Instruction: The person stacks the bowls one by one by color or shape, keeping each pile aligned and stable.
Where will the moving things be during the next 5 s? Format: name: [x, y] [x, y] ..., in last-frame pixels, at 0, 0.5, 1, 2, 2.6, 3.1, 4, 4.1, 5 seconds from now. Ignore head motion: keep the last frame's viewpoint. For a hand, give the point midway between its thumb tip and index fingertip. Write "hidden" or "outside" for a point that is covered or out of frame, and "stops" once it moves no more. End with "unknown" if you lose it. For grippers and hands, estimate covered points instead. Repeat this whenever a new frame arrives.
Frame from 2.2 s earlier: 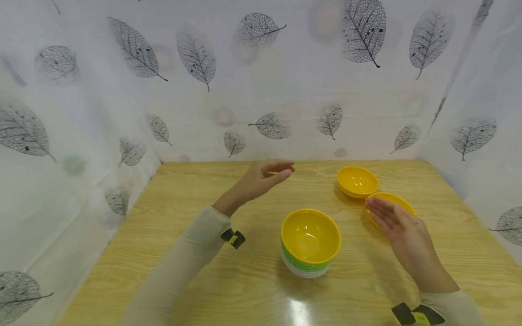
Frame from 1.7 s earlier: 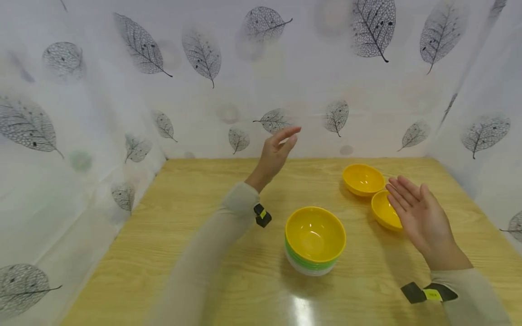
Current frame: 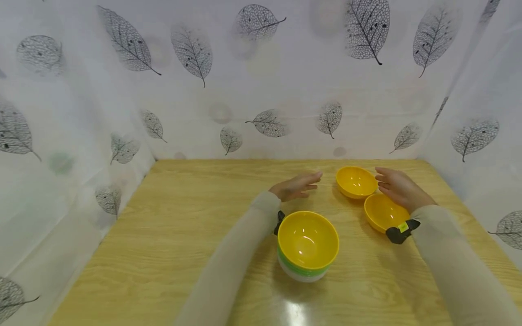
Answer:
yellow plastic bowl: [356, 182] [347, 183] [343, 182] [337, 169] [339, 166] [338, 160] [336, 180] [335, 183] [316, 229]
left hand: [322, 175] [322, 175] [324, 175] [315, 164] [318, 162] [317, 155] [313, 171] [312, 173] [298, 219]
right hand: [379, 168] [370, 168] [364, 174] [355, 171] [355, 169] [353, 166] [354, 180] [355, 181] [333, 229]

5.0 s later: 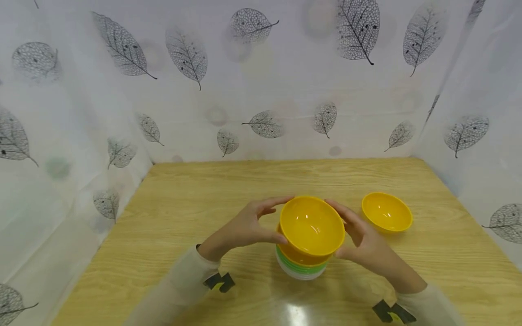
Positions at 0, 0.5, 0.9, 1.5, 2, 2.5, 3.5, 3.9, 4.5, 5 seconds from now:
yellow plastic bowl: [312, 226] [307, 233] stops
left hand: [294, 217] [290, 224] [289, 226] [289, 226] [289, 227] [284, 220] [331, 201] [381, 223] [362, 212] [359, 215]
right hand: [329, 226] [323, 232] [322, 234] [323, 234] [324, 233] [348, 217] [441, 208] [460, 207] [453, 206] [431, 206]

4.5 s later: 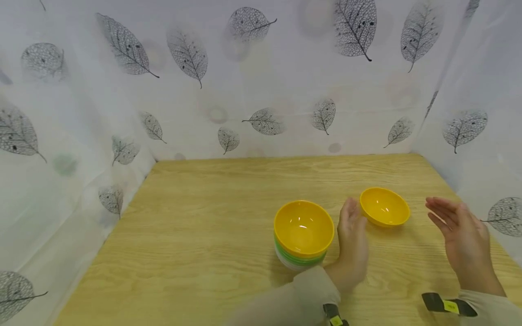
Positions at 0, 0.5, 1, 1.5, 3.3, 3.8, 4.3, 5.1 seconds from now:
yellow plastic bowl: [384, 207] [384, 207] [384, 207] [385, 207] [419, 197] [416, 199] [401, 198] [348, 200]
left hand: [358, 206] [357, 210] [356, 206] [357, 205] [388, 198] [394, 198] [379, 191] [329, 191]
right hand: [448, 200] [427, 200] [421, 199] [415, 203] unknown

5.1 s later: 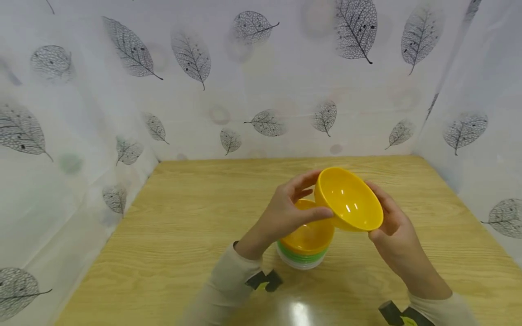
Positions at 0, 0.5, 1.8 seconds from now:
yellow plastic bowl: [348, 199] [325, 211] [305, 222]
left hand: [330, 190] [308, 201] [288, 220]
right hand: [368, 203] [339, 211] [319, 221]

